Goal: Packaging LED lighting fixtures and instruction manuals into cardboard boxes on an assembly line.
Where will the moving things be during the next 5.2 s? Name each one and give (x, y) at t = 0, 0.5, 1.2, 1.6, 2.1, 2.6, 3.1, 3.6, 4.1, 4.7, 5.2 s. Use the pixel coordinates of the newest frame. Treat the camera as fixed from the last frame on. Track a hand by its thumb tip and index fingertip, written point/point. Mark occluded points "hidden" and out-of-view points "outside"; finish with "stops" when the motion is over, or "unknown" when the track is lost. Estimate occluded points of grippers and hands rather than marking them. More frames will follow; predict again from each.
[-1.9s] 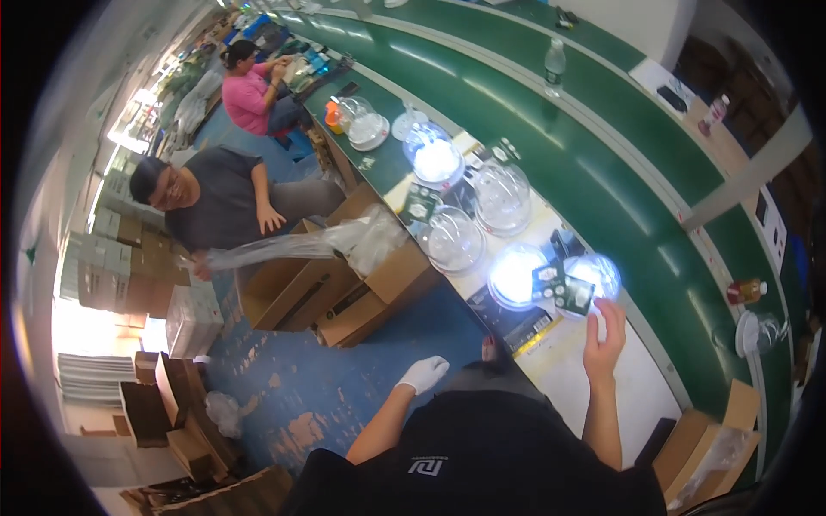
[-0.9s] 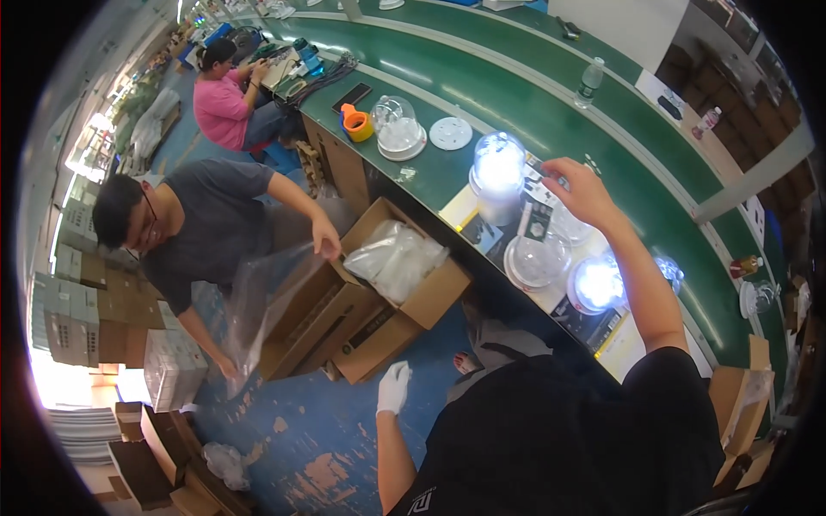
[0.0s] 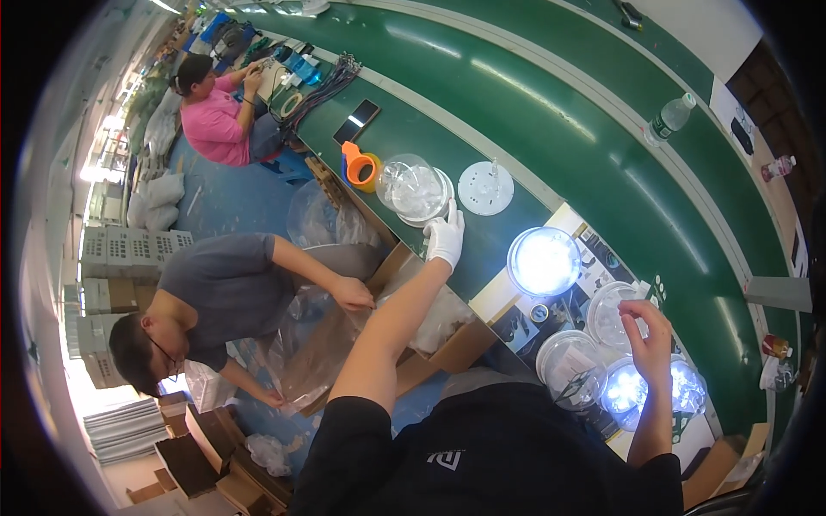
clear dome LED lamp: (414, 188) (416, 188) (429, 241) (384, 387) (375, 511) outside outside (219, 446) (191, 383) (175, 279) (166, 201)
clear dome LED lamp: (543, 262) (543, 262) (541, 263) (518, 284) (376, 459) outside (266, 481) (225, 429) (200, 381) (180, 285) (172, 217)
left hand: (447, 233)/(454, 211) (444, 211)/(445, 203) (399, 231)/(388, 234) (335, 397)/(336, 400) outside outside outside (217, 455)/(218, 454) (184, 382)/(185, 382) (170, 276)/(170, 276) (166, 198)/(165, 195)
right hand: (625, 317)/(624, 307) (607, 299)/(607, 283) (550, 268)/(553, 252) (525, 277)/(531, 262) (360, 476)/(356, 481) outside (258, 487)/(256, 483) (216, 433)/(216, 429) (190, 379)/(192, 377) (172, 289)/(172, 288) (159, 216)/(158, 219)

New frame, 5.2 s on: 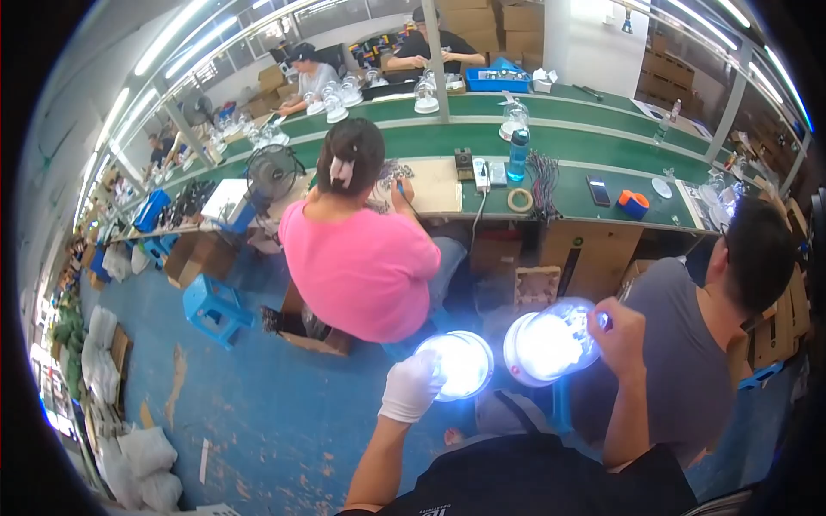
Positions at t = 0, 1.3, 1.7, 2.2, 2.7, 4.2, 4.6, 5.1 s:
clear dome LED lamp: (453, 365) (422, 114) (421, 115) (413, 119) (430, 105) stops
clear dome LED lamp: (552, 342) (482, 106) (484, 114) (488, 108) stops
clear dome LED lamp with green tag: (514, 121) (514, 121) (514, 121) (514, 121) (576, 134) (478, 238) (491, 360) (500, 496)
left hand: (440, 364)/(436, 357) (415, 96)/(408, 99) (411, 100)/(410, 99) (406, 102)/(404, 101) (441, 113)/(435, 114) (432, 256)/(466, 250) (452, 338)/(485, 343) (498, 454)/(519, 469)
right hand: (588, 314)/(598, 314) (479, 90)/(484, 88) (481, 98)/(481, 97) (526, 98)/(530, 95) (585, 123)/(586, 119) (489, 203)/(494, 182) (506, 374)/(507, 343) outside/(523, 512)

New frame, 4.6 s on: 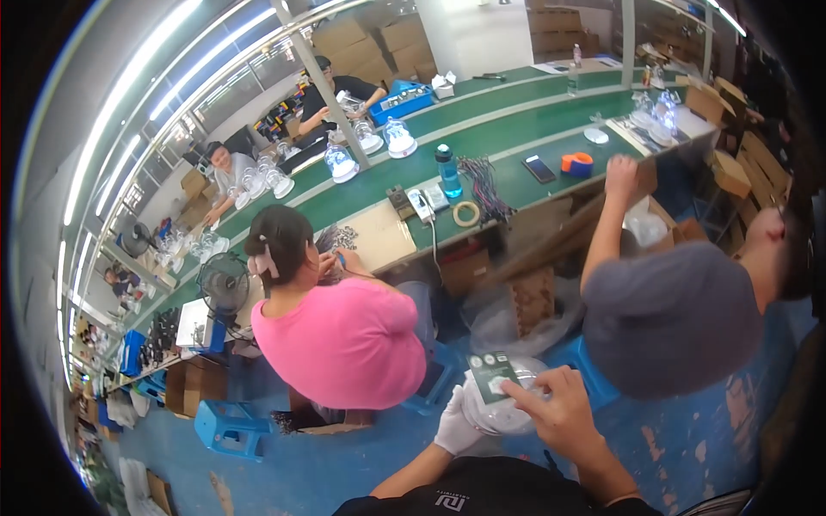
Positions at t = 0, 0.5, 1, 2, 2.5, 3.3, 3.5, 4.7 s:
clear dome LED lamp with green tag: (501, 395) (571, 499) (623, 512) hidden (804, 336) (787, 227) (776, 207) (707, 112)
left hand: (456, 385)/(490, 375) (550, 466)/(576, 469) (615, 479)/(625, 488) (774, 395)/(773, 405) (797, 343)/(794, 343) (775, 236)/(775, 240) (767, 218)/(765, 221) (704, 169)/(702, 173)
right hand: (519, 408)/(507, 384) outside/(595, 512) outside unknown

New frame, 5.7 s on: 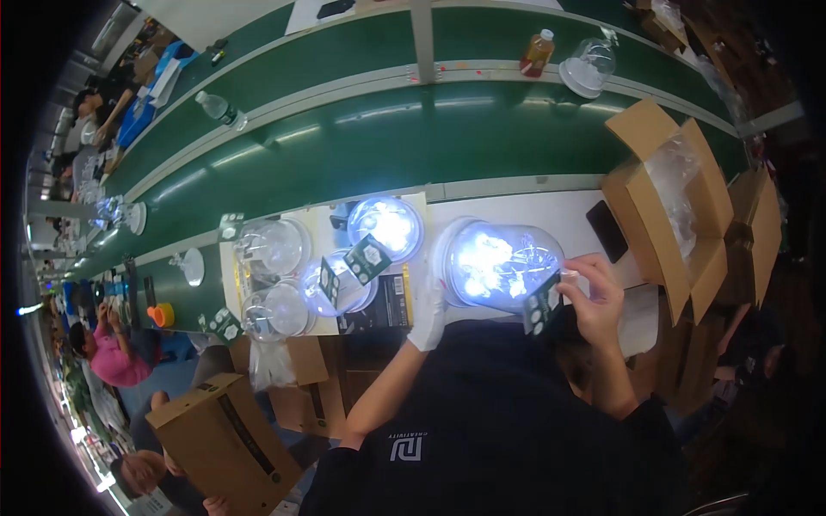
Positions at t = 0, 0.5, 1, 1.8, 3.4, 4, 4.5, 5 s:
clear dome LED lamp with green tag: (499, 264) (521, 291) (509, 277) (545, 239) (502, 258) (488, 249) stops
left hand: (443, 276)/(444, 257) (547, 401)/(566, 331) (449, 244)/(478, 237) (526, 279)/(526, 249) (488, 257)/(474, 228) (512, 288)/(526, 270) (526, 289)/(528, 281) (404, 373)/(397, 378)
right hand: (560, 287)/(562, 268) (590, 294)/(588, 283) (564, 302)/(569, 284) (537, 284)/(538, 262) (505, 284)/(504, 234) (509, 266)/(502, 241) (513, 252)/(513, 222) (591, 195)/(588, 177)

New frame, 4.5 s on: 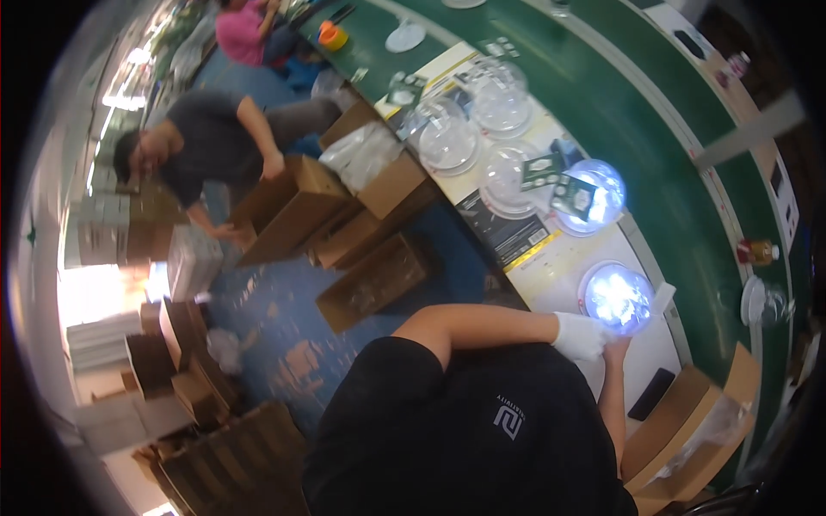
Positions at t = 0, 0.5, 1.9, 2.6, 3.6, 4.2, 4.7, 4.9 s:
clear dome LED lamp with green tag: (617, 298) (617, 298) (617, 298) (606, 299) hidden (625, 375) (613, 341) (605, 340)
long open cardboard box with plastic liner: (374, 281) (374, 281) (408, 298) (481, 360) (593, 381) (554, 343) (571, 338) (571, 338)
left hand: (588, 352)/(595, 350) (429, 284)/(417, 280) (346, 327)/(349, 326) (383, 440)/(386, 426) (543, 458)/(572, 421) (539, 463)/(545, 447) (500, 306)/(501, 294) (513, 283)/(505, 271)
right hand: (603, 321)/(626, 306) (686, 362)/(697, 351) (639, 297)/(646, 248) (608, 298)/(606, 276) unknown

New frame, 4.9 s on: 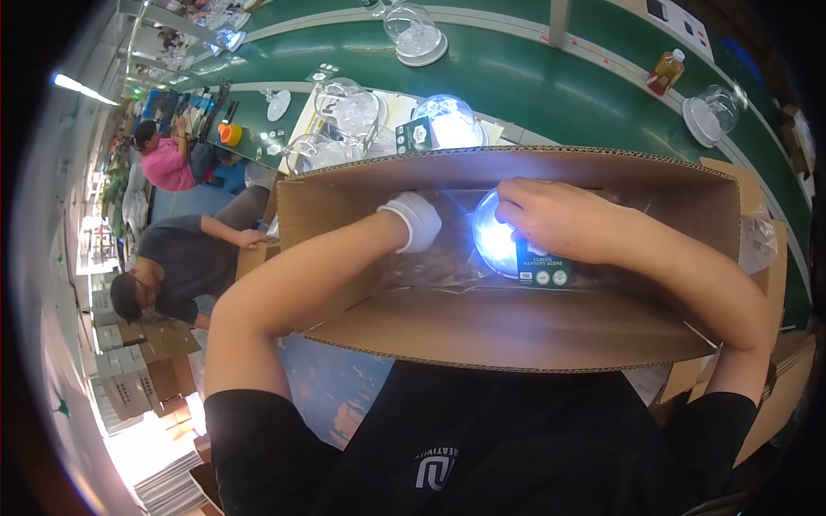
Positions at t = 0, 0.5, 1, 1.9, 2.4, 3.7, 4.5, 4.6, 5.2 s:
clear dome LED lamp with green tag: (508, 232) (425, 244) (422, 249) (421, 241) (421, 243) (431, 236) (431, 229) (431, 229) (426, 223)
clear dome LED lamp with green tag: (416, 35) (416, 35) (416, 35) (416, 35) (416, 35) (416, 35) (589, 87) (595, 89) (624, 102)
left hand: (418, 238)/(410, 233) (391, 212)/(397, 198) (420, 259)/(415, 226) (416, 236)/(414, 218) (420, 246)/(427, 228) (418, 250)/(426, 231) (428, 259)/(426, 231) (433, 259)/(423, 233) (424, 222)/(408, 213)
right hand: (527, 232)/(519, 218) (453, 249)/(440, 243) (446, 258)/(438, 240) (518, 279)/(506, 266) (535, 287)/(527, 283) (558, 231)/(573, 221) (591, 63)/(591, 56) (598, 63)/(598, 56) (637, 77)/(649, 74)

